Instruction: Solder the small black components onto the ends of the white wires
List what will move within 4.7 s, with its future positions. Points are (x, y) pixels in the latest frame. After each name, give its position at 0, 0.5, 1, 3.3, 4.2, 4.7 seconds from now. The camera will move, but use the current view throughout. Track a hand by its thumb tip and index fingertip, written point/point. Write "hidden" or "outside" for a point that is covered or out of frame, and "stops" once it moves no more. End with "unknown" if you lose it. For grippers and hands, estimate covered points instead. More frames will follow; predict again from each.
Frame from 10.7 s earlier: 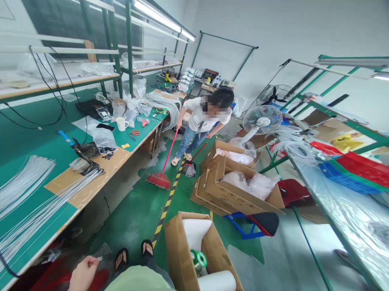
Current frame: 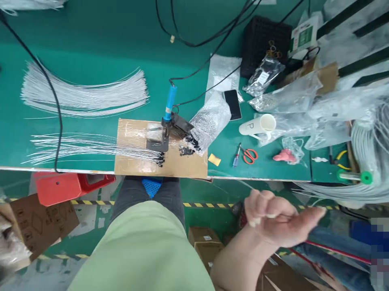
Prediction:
thin silver solder wire: (248, 187) (262, 173) (259, 178) hidden hidden hidden
white wire: hidden hidden outside hidden hidden (135, 157)
right hand: (330, 213)/(263, 216) (340, 204)/(283, 200) (319, 204)/(273, 201) (209, 161)/(196, 159) (201, 155)/(194, 154) (180, 144)/(182, 145)

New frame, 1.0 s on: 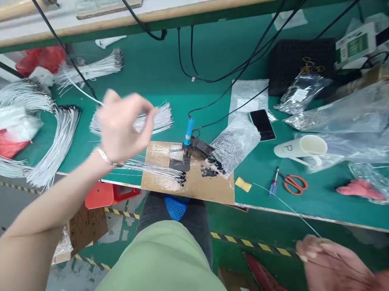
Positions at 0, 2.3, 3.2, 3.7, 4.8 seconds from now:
thin silver solder wire: (300, 216) hidden hidden hidden (199, 181)
white wire: (88, 95) hidden hidden (161, 174) (159, 173)
small black component: hidden hidden hidden (207, 167) (189, 171)
right hand: outside/(323, 250) (236, 186)/(221, 181) (227, 178)/(219, 176) (204, 164)/(207, 165) (193, 174)/(190, 173)

